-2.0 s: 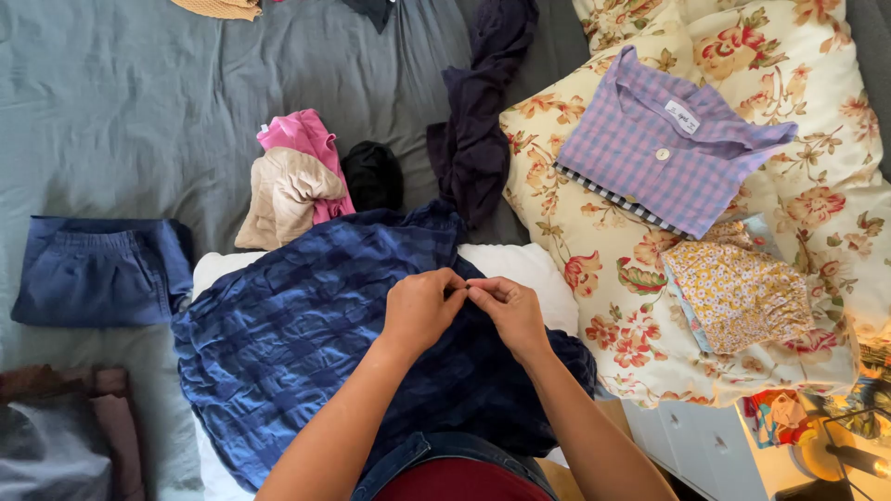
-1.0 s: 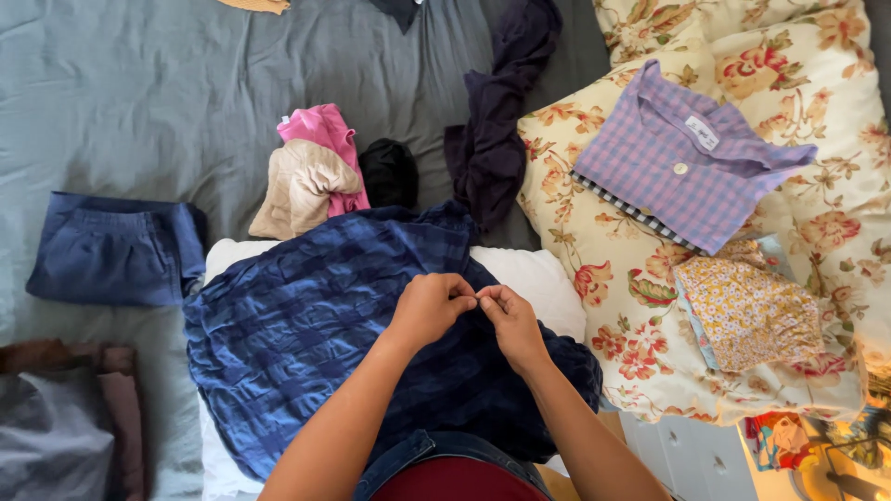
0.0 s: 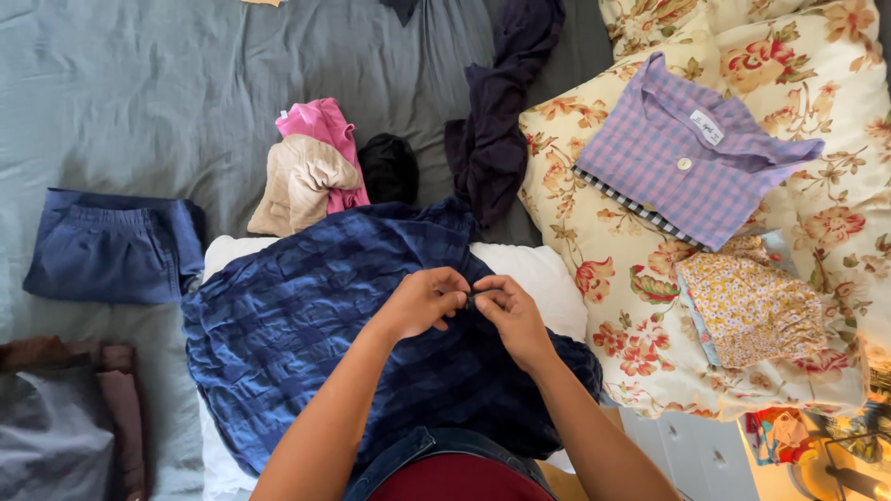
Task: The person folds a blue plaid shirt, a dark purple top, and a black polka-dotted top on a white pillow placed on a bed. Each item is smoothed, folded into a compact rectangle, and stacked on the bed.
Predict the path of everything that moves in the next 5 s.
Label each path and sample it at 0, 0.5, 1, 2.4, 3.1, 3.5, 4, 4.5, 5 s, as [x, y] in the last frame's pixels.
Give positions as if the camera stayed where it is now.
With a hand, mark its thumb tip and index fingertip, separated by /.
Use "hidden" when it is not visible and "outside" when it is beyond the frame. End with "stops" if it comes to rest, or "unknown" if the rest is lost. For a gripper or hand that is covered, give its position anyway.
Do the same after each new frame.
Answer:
left hand: [462, 298]/[468, 293] [462, 300]/[463, 291] [451, 301]/[452, 294] [470, 292]/[469, 290] [472, 292]/[469, 285] [471, 283]/[466, 283] [470, 287]/[468, 281] [474, 287]/[468, 285] [481, 288]/[478, 284]

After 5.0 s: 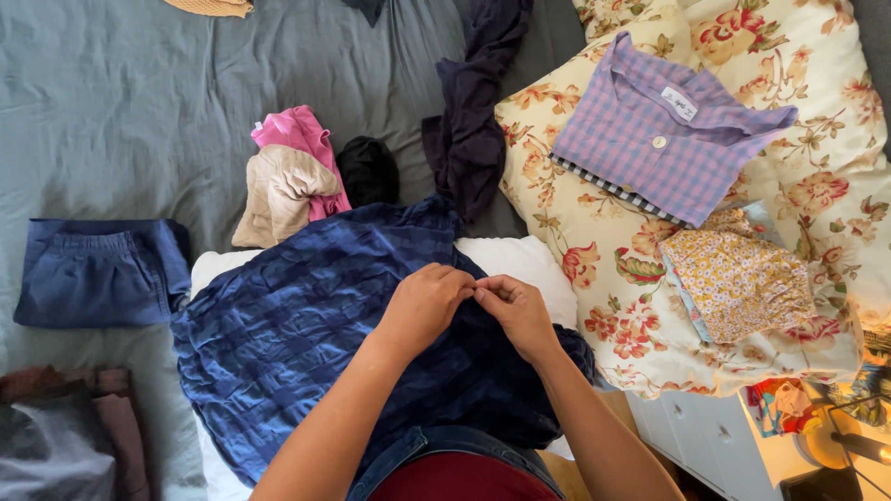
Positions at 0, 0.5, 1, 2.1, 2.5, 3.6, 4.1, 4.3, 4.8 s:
blue plaid shirt: [363, 331] [362, 332] [364, 332] [362, 331] [366, 331] [374, 334] [374, 338] [368, 338] [362, 353]
left hand: [470, 291]/[467, 287] [468, 293]/[467, 289] [465, 288]/[461, 290] [464, 287]/[460, 286] [464, 288]/[462, 286] [468, 301]/[463, 306] [474, 306]/[460, 310] [462, 301]/[453, 304] [272, 325]/[244, 307]
right hand: [479, 292]/[473, 287] [479, 296]/[476, 290] [477, 296]/[472, 290] [476, 289]/[473, 287] [477, 290]/[472, 287] [474, 310]/[476, 303] [485, 312]/[482, 308] [472, 310]/[467, 304] [516, 215]/[520, 203]

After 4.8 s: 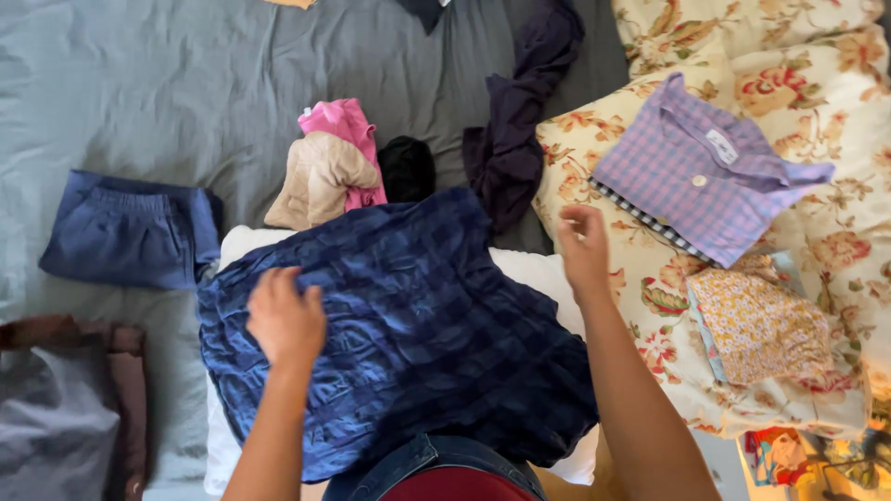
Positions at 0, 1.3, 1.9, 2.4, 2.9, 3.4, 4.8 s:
blue plaid shirt: [395, 331] [419, 325] [437, 276] [445, 302] [434, 306] [434, 337] [434, 316]
left hand: [315, 289]/[292, 268] [235, 206]/[193, 189] [220, 322]/[229, 345] [285, 417]/[278, 376] [269, 449]/[274, 443] [462, 474]/[466, 461] [465, 435]/[483, 449]
right hand: [561, 223]/[567, 213] [670, 163]/[665, 111] [676, 356]/[677, 365] [587, 387]/[603, 370] [606, 407]/[626, 417] [515, 458]/[531, 438] [576, 381]/[591, 334]

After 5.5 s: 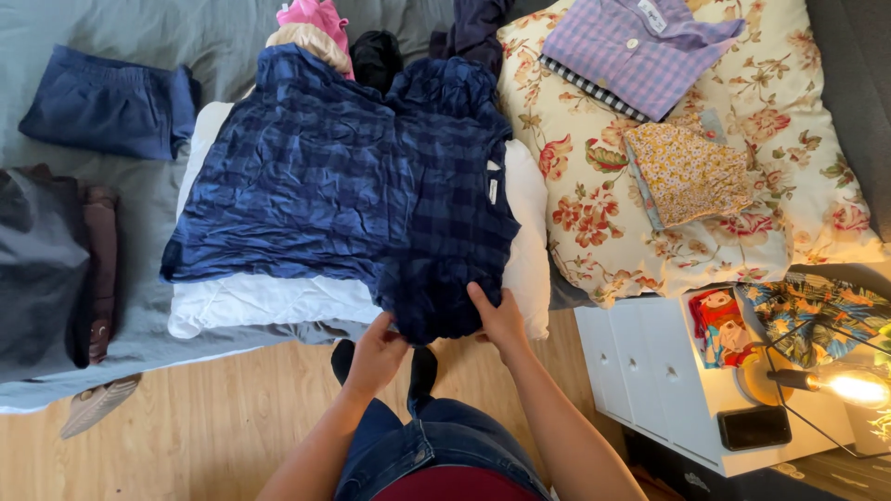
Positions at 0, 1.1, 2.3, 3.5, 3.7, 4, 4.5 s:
blue plaid shirt: [355, 192] [355, 195] [362, 198] [361, 188] [362, 196] [375, 197] [358, 199]
left hand: [409, 336]/[407, 322] [411, 308]/[406, 301] [205, 282]/[173, 294] [196, 317]/[205, 310] [186, 338]/[198, 334] [227, 315]/[225, 312] [400, 262]/[392, 222]
right hand: [480, 281]/[494, 291] [515, 294]/[513, 284] [448, 342]/[450, 297] [505, 305]/[486, 289] [520, 307]/[500, 292] [476, 304]/[464, 287] [418, 244]/[423, 211]

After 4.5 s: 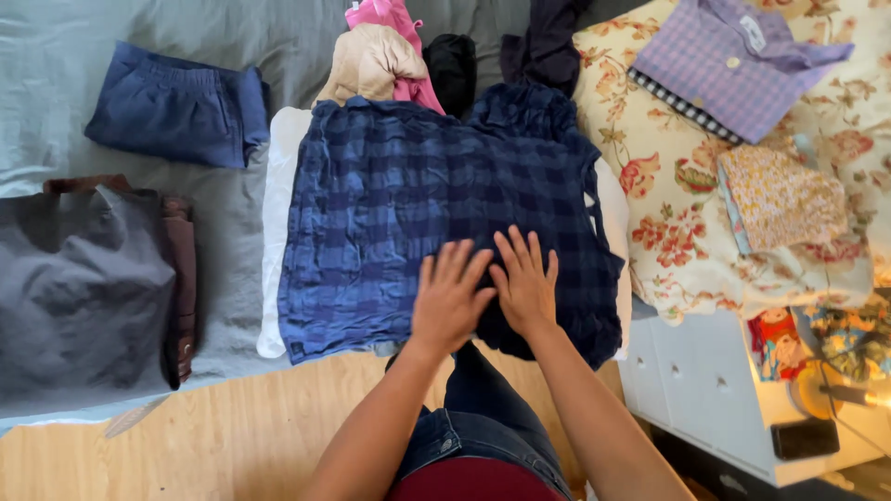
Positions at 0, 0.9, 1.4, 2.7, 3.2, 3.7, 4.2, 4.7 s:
blue plaid shirt: [448, 225] [436, 233] [433, 238] [443, 228] [434, 221] [439, 216] [437, 215] [433, 223]
left hand: [487, 289]/[482, 250] [284, 262]/[278, 269] [269, 267]/[266, 276] [386, 189]/[374, 166] [319, 160]/[289, 153] [294, 155]/[277, 154] [396, 153]/[378, 135] [334, 136]/[344, 120]
right hand: [497, 268]/[503, 235] [558, 243]/[575, 245] [580, 245]/[592, 265] [537, 204]/[550, 184] [585, 160]/[619, 158] [603, 170]/[614, 170] [493, 167]/[500, 152] [460, 147]/[444, 136]

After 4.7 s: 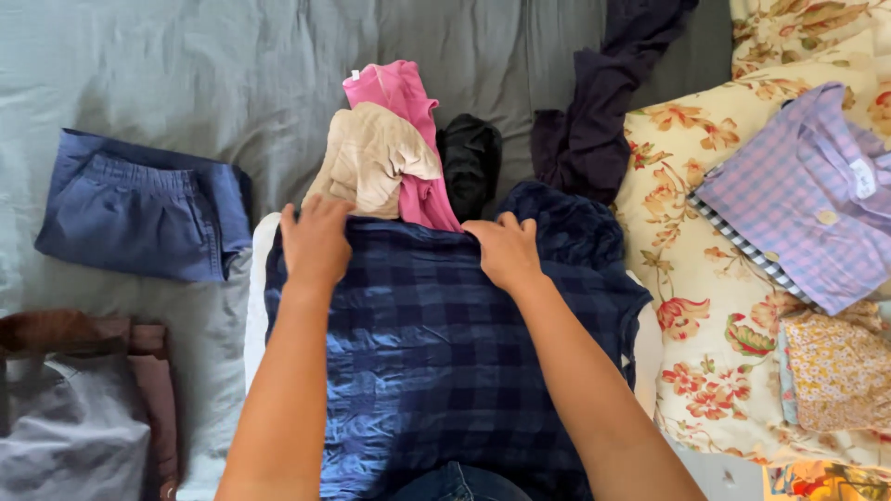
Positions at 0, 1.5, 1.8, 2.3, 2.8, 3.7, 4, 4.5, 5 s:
blue plaid shirt: [448, 351] [447, 346] [452, 337] [449, 330] [461, 338] [452, 355] [456, 354] [447, 375] [470, 437]
left hand: [333, 225]/[345, 206] [436, 253]/[426, 227] [501, 198]/[507, 182] [522, 226]/[518, 214] [509, 171]/[509, 161] [276, 268]/[236, 270] [296, 275]/[274, 280] [246, 292]/[263, 286] [180, 232]/[211, 232]
right hand: [485, 244]/[466, 227] [592, 240]/[618, 234] [602, 267]/[611, 249] [602, 276]/[617, 256] [600, 248]/[635, 227] [621, 287]/[621, 276] [619, 295]/[609, 285] [648, 286]/[646, 295] [812, 271]/[793, 266]

